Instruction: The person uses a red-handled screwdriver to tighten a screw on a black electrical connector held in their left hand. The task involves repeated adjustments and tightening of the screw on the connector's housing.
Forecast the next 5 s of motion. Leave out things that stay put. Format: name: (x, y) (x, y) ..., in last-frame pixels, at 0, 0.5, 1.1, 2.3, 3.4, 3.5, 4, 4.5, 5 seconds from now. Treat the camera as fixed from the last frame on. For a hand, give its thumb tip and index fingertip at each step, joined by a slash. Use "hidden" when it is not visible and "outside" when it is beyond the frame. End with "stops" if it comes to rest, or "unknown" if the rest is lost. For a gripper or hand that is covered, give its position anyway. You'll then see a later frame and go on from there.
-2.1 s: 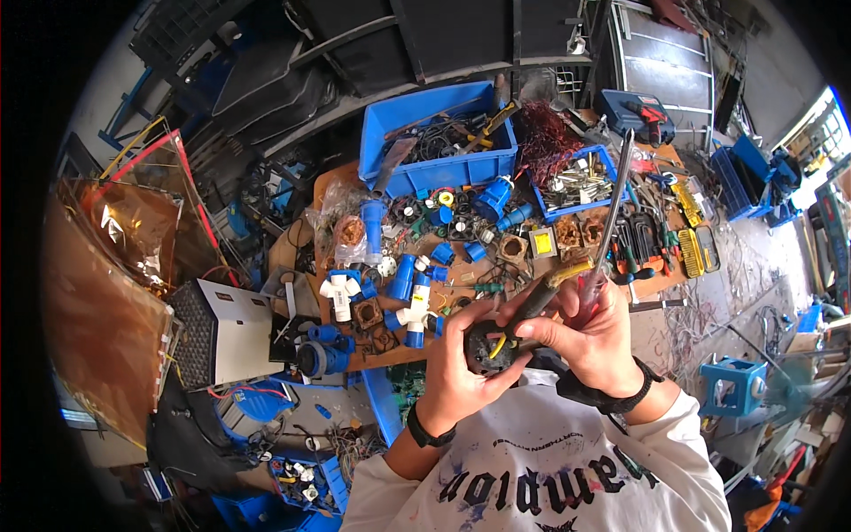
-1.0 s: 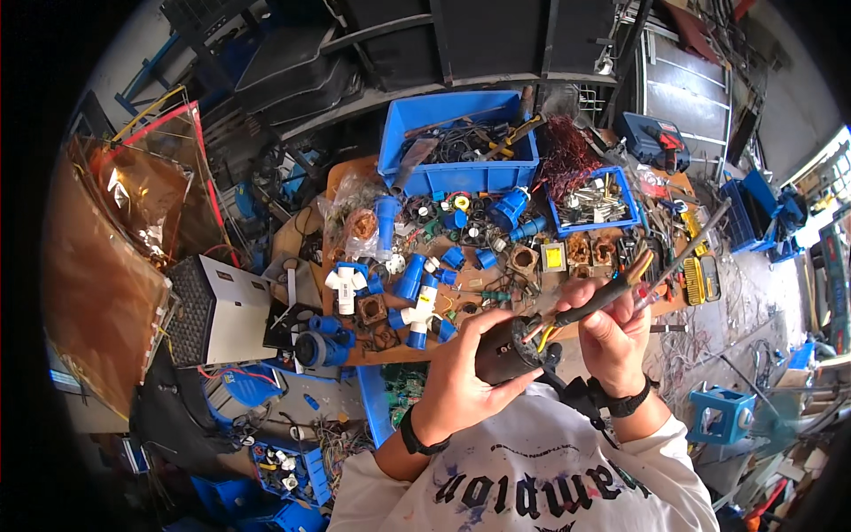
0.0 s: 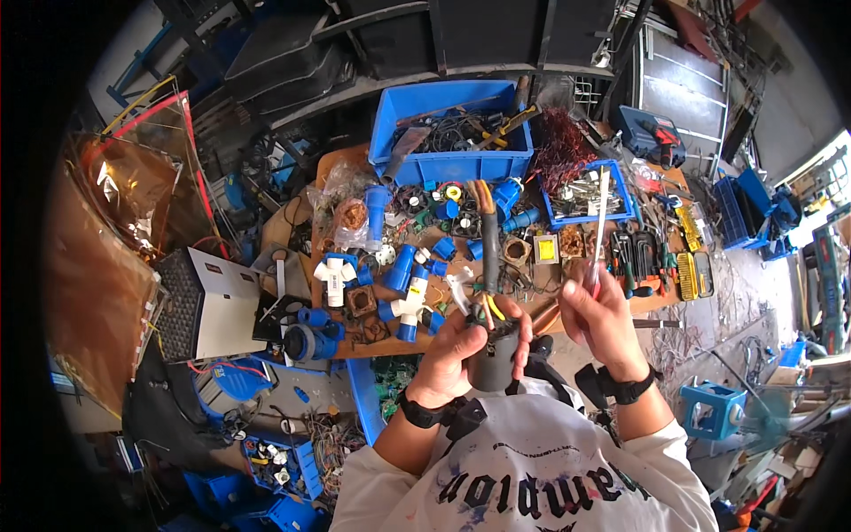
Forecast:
black electrical connector with cable stub: (493, 351) (494, 318) (632, 342) (620, 348) (472, 345) (460, 348) (448, 354) (459, 353) (452, 357)
red-handled screwdriver: (596, 259) (603, 341) (685, 346) (687, 349) (565, 350) (551, 352) (529, 382) (552, 392) (548, 387)
left hand: (476, 332)/(516, 311) (463, 283)/(491, 279) (624, 325)/(615, 308) (626, 338)/(611, 324) (446, 310)/(470, 306) (436, 312)/(458, 307) (417, 322)/(444, 313) (427, 319)/(458, 312) (419, 330)/(446, 313)
right hand: (569, 284)/(578, 293) (611, 366)/(612, 331) (704, 364)/(697, 337) (701, 361)/(689, 347) (574, 405)/(615, 345) (570, 398)/(606, 349) (558, 423)/(574, 414) (577, 444)/(603, 434) (587, 465)/(584, 403)

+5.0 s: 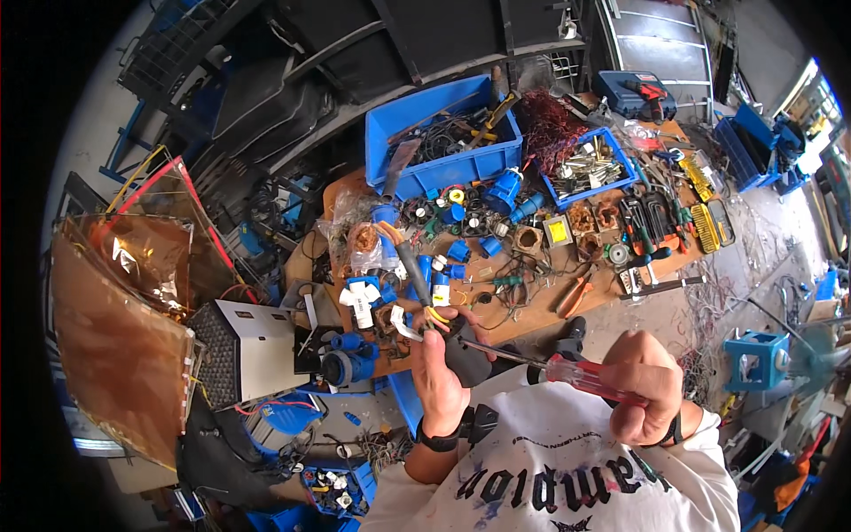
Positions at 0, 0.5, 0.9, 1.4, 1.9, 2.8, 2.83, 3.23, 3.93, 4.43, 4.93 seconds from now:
black electrical connector with cable stub: (464, 354) (460, 361) (464, 336) (445, 336) (431, 316) (443, 337) (446, 339) (441, 346) (452, 360) (471, 355) (512, 350)
red-handled screwdriver: (552, 368) (553, 373) (560, 334) (535, 320) (540, 335) (545, 336) (544, 333) (530, 332) (554, 348) (538, 343) (575, 330)
left hand: (427, 334)/(452, 314) (422, 344)/(445, 321) (431, 318)/(450, 308) (421, 322)/(433, 306) (416, 318)/(422, 308) (428, 326)/(424, 307) (430, 325)/(425, 309) (413, 324)/(429, 318) (432, 340)/(445, 323) (436, 322)/(469, 312) (487, 323)/(509, 320)
right hand: (602, 443)/(593, 379) (607, 412)/(630, 376) (602, 362)/(603, 330) (578, 325)/(573, 309) (582, 334)/(571, 330) (565, 353)/(564, 326) (566, 351)/(566, 321) (562, 344)/(563, 327) (595, 365)/(623, 332) (570, 379)/(611, 309) (604, 353)/(611, 312)

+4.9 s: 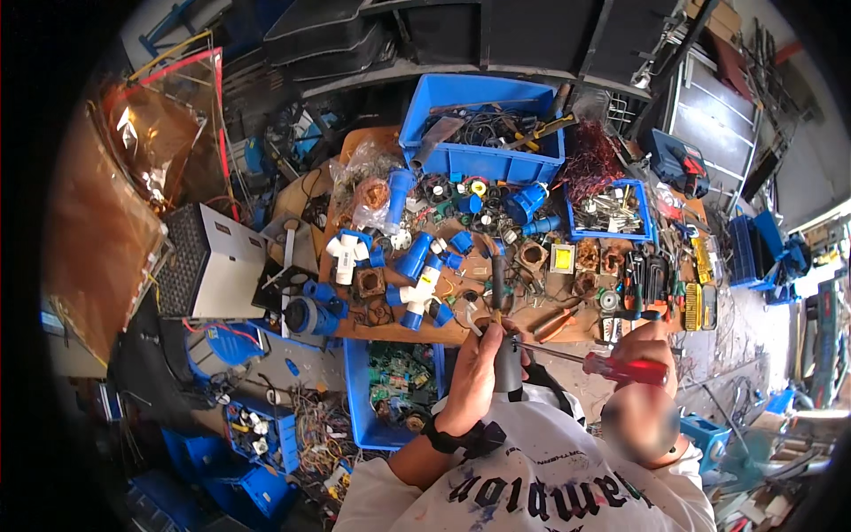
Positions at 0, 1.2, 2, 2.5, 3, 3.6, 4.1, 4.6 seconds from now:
black electrical connector with cable stub: (507, 359) (578, 397) (613, 381) (625, 376) (642, 383) (648, 384) (651, 386) (643, 387)
red-handled screwdriver: (589, 362) (673, 371) (709, 364) (727, 356) (746, 368) stops
left hand: (493, 325)/(512, 329) (563, 376)/(565, 360) (599, 355)/(606, 345) (613, 351)/(617, 340) (630, 356)/(634, 342) (637, 359)/(638, 344) (643, 361)/(642, 347) (632, 363)/(634, 347)
right hand: (612, 392)/(624, 356) (688, 395)/(694, 361) (723, 381)/(731, 349) (741, 368)/(750, 340) (755, 386)/(773, 352) (758, 385)/(765, 352) (748, 394)/(766, 349) (747, 385)/(770, 350)

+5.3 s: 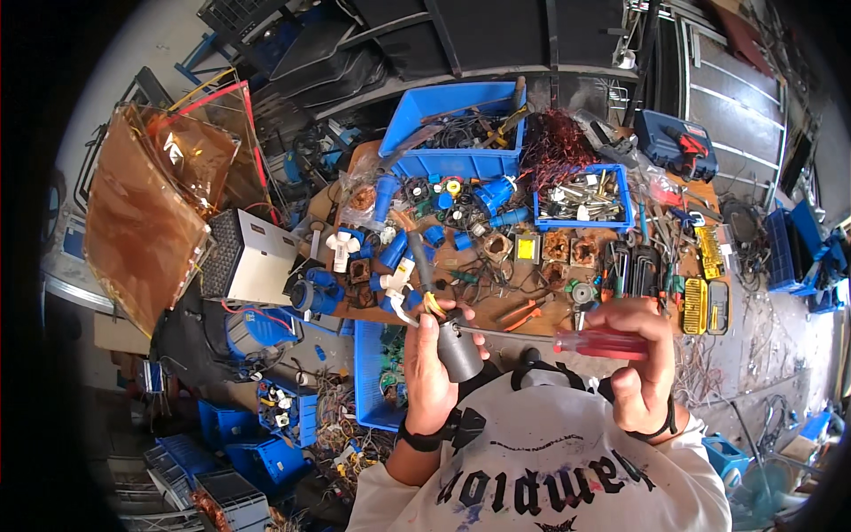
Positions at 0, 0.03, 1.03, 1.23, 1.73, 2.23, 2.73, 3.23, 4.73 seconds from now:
black electrical connector with cable stub: (457, 350) (456, 348) (423, 348) (421, 349) (422, 354) (423, 356) (427, 356) (427, 357) (404, 343)
red-handled screwdriver: (560, 340) (558, 339) (530, 348) (527, 354) (526, 361) (527, 363) (529, 367) (531, 365) (508, 355)
left hand: (418, 317)/(446, 304) (418, 317)/(446, 304) (397, 329)/(412, 307) (397, 331)/(409, 310) (397, 337)/(410, 316) (399, 340)/(409, 317) (404, 340)/(414, 317) (405, 341)/(415, 318) (399, 336)/(397, 309)
right hand: (603, 365)/(614, 324) (601, 364)/(612, 320) (556, 367)/(551, 343) (552, 373)/(547, 346) (550, 378)/(550, 351) (550, 385)/(547, 357) (551, 391)/(548, 363) (552, 388)/(547, 357) (533, 374)/(525, 349)

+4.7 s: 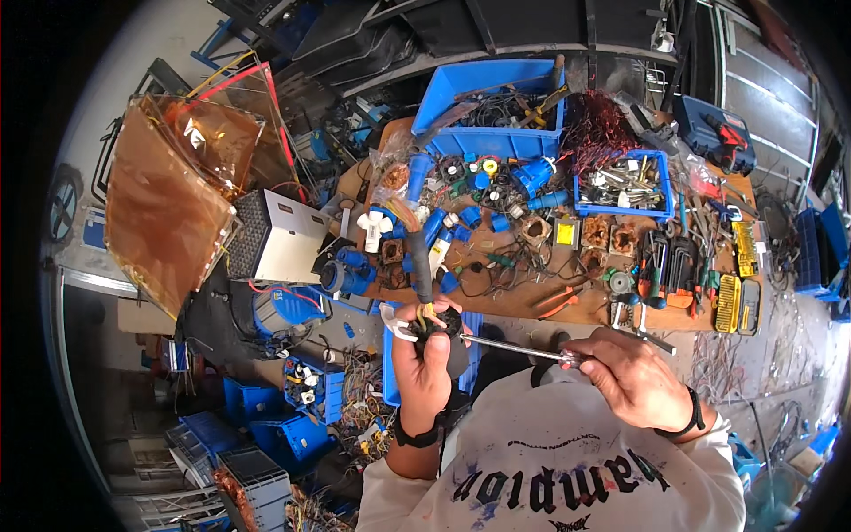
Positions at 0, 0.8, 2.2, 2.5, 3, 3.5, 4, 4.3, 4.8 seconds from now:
black electrical connector with cable stub: (448, 343) (397, 309) (371, 313) (369, 309) (378, 304) (377, 302) (349, 311) (319, 346) (315, 386)
red-handled screwdriver: (556, 356) (460, 326) (418, 331) (410, 326) (425, 324) (428, 327) (408, 318) (360, 322) (329, 348)
left hand: (445, 337)/(441, 306) (395, 293)/(403, 286) (365, 293)/(378, 288) (363, 289)/(374, 281) (371, 283)/(386, 277) (374, 288)/(384, 278) (346, 299)/(351, 289) (311, 335)/(317, 328) (305, 377)/(309, 371)
right hand: (580, 377)/(574, 351) (470, 344)/(475, 324) (425, 347)/(430, 334) (419, 347)/(418, 322) (436, 348)/(433, 318) (444, 346)/(441, 328) (425, 341)/(416, 315) (367, 319)/(364, 312) (339, 347)/(322, 337)

